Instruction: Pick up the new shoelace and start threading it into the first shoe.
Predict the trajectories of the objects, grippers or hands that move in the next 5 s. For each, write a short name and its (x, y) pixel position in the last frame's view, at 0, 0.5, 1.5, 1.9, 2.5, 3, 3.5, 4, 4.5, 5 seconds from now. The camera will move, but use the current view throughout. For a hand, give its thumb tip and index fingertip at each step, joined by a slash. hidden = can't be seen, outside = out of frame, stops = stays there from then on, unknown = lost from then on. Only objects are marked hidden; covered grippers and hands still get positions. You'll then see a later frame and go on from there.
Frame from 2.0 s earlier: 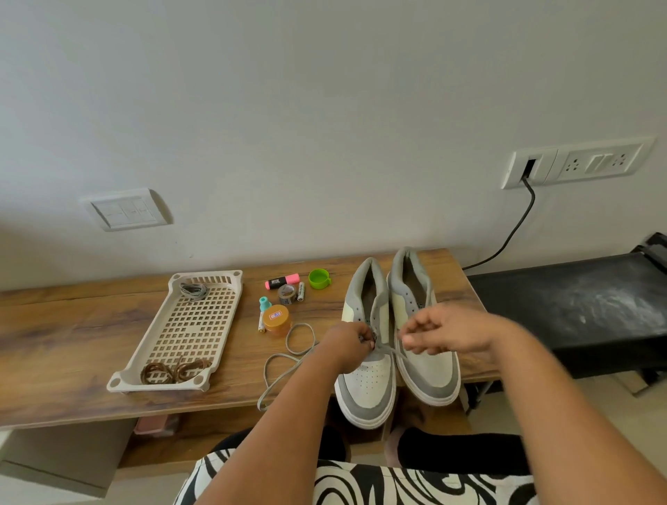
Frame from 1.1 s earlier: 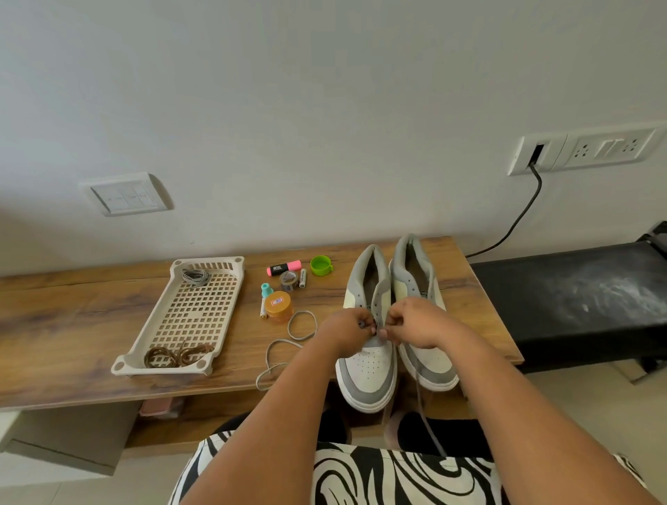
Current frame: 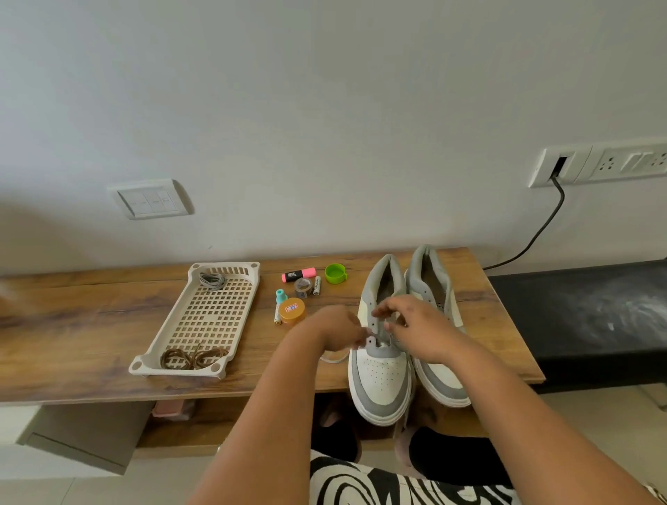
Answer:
grey shoelace: (377, 336) (410, 286) (405, 275) (388, 325) (385, 323) (382, 334) (376, 334) (375, 341) (366, 336) (374, 340)
left hand: (371, 327)/(363, 344) (359, 278)/(361, 302) (359, 284)/(364, 304) (391, 294)/(383, 313) (387, 312)/(378, 323) (384, 322)/(362, 330) (374, 316)/(366, 338) (375, 342)/(365, 343) (350, 316)/(349, 317) (375, 338)/(364, 343)
right hand: (385, 320)/(370, 310) (450, 247)/(446, 271) (448, 261)/(434, 278) (387, 287)/(384, 303) (384, 317)/(385, 316) (386, 333)/(385, 341) (379, 335)/(378, 340) (377, 334)/(376, 332) (376, 336)/(375, 331) (376, 335)/(374, 337)

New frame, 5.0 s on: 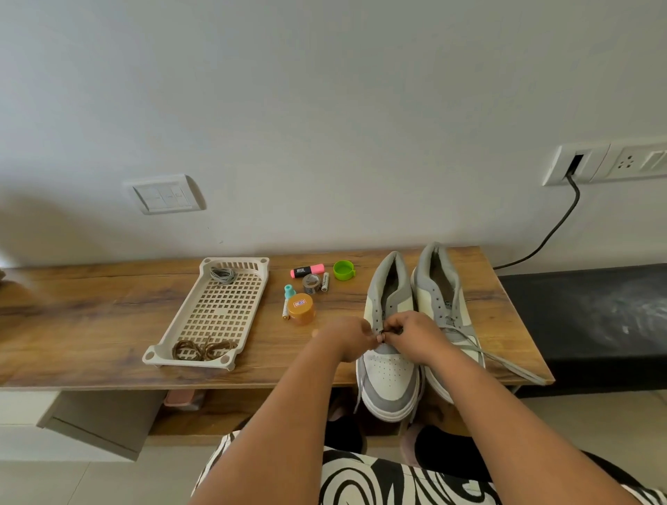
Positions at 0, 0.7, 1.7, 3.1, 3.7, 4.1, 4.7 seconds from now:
grey shoelace: (380, 336) (380, 336) (384, 333) (397, 337) (390, 337) (407, 338) (390, 337)
left hand: (382, 334)/(370, 339) (384, 332)/(367, 328) (376, 317)/(374, 320) (380, 339)/(371, 338) (378, 345)/(368, 336) (369, 340)/(363, 333) (373, 339)/(366, 332)
right hand: (382, 332)/(381, 334) (382, 330)/(382, 331) (406, 329)/(384, 327) (425, 344)/(409, 334) (400, 338)/(408, 341) (462, 333)/(454, 331) (400, 346)/(399, 335)

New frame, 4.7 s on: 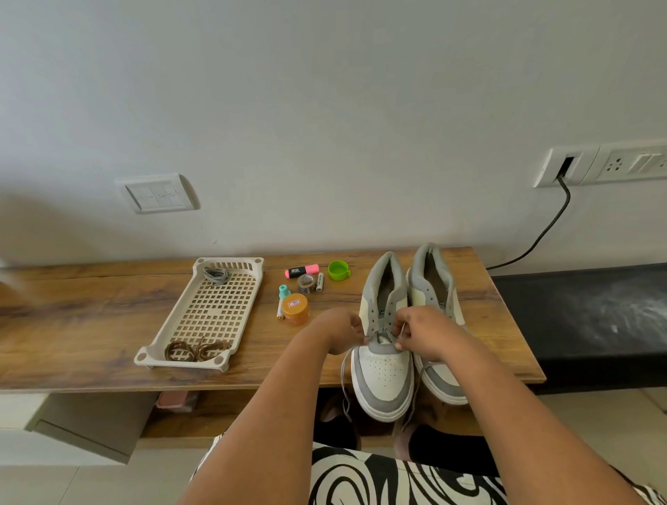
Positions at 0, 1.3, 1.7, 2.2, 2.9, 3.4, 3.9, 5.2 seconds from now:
left hand: (367, 339)/(361, 332) (382, 331)/(379, 324) (385, 330)/(386, 324) (390, 334)/(384, 331) (368, 335)/(362, 337) (369, 336)/(365, 334) (369, 337)/(363, 337) (369, 334)/(362, 342)
right hand: (394, 346)/(393, 335) (405, 330)/(409, 331) (408, 336)/(412, 344) (399, 335)/(406, 335) (398, 319)/(403, 342) (408, 326)/(405, 335) (393, 329)/(405, 342) (387, 329)/(406, 340)

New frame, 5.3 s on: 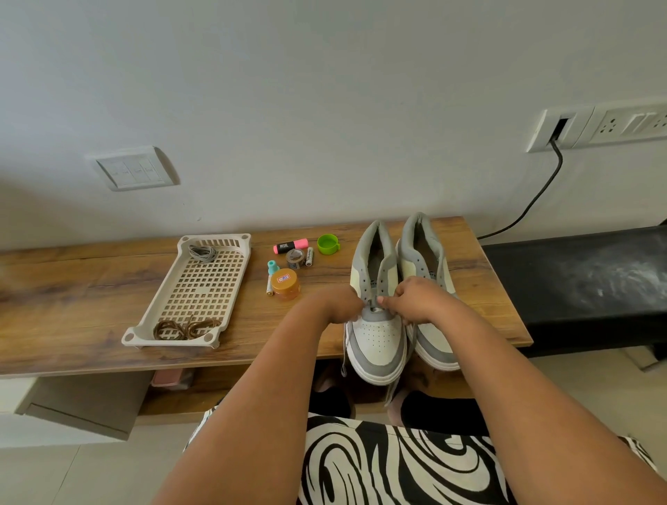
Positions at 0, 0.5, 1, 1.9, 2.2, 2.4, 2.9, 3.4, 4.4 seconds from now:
grey shoelace: (372, 306) (378, 279) (408, 137) outside hidden outside (377, 307) stops
left hand: (359, 304)/(356, 315) (373, 248)/(378, 263) outside unknown
right hand: (376, 295)/(397, 312) (381, 236)/(378, 265) outside/(415, 41) unknown

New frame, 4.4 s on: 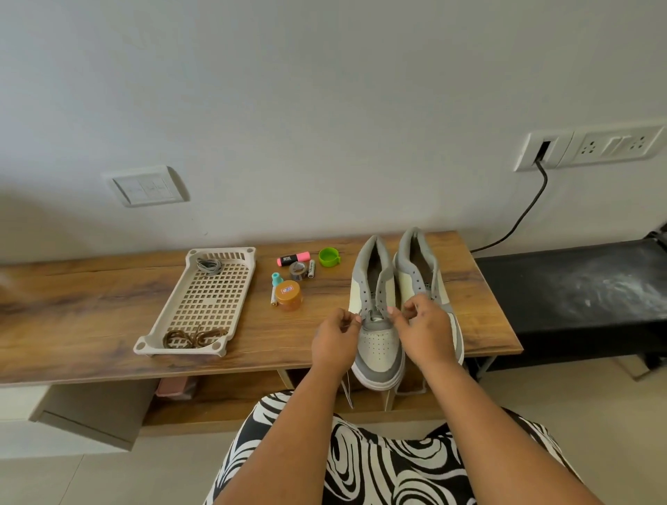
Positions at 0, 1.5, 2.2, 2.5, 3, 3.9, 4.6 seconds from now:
grey shoelace: (374, 318) outside (370, 358) (368, 354) (372, 333) (372, 326) (408, 248)
white and grey sneaker: (376, 319) (403, 469) (379, 360) (375, 344) (368, 325) stops

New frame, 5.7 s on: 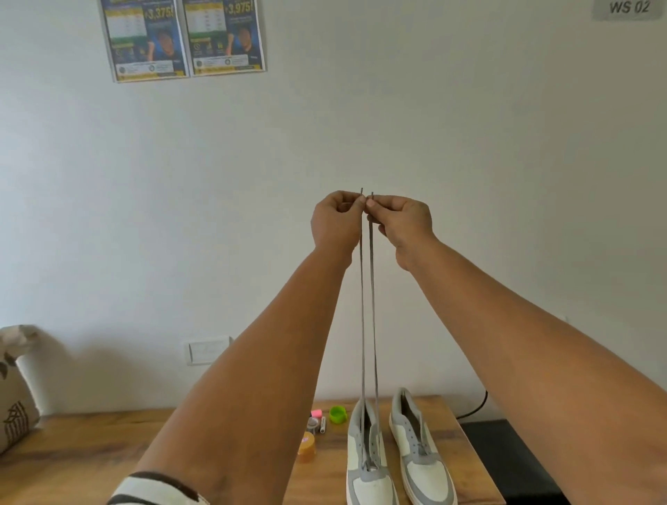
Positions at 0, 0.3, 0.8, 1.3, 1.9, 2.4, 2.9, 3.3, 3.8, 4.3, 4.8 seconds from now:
grey shoelace: (369, 307) (370, 307) (359, 383) (365, 465) (369, 470) (373, 463) (367, 460) (366, 454) (357, 446) (360, 465) (359, 466)
left hand: (361, 199)/(362, 203) (364, 198)/(366, 203) (371, 330)/(369, 326) (352, 458)/(351, 456) (367, 468)/(354, 464) (371, 442)/(355, 453) (360, 449)/(356, 453) (361, 437)/(355, 449) (339, 417)/(345, 423) (351, 450)/(353, 456) (352, 454)/(352, 456)
right hand: (366, 202)/(366, 200) (369, 203)/(368, 200) (380, 317)/(377, 318) (376, 466)/(377, 465) (375, 456)/(376, 458) (373, 457)/(373, 461) (370, 456)/(369, 452) (372, 445)/(377, 440) (358, 448)/(361, 448) (370, 452)/(367, 452) (370, 452)/(366, 450)

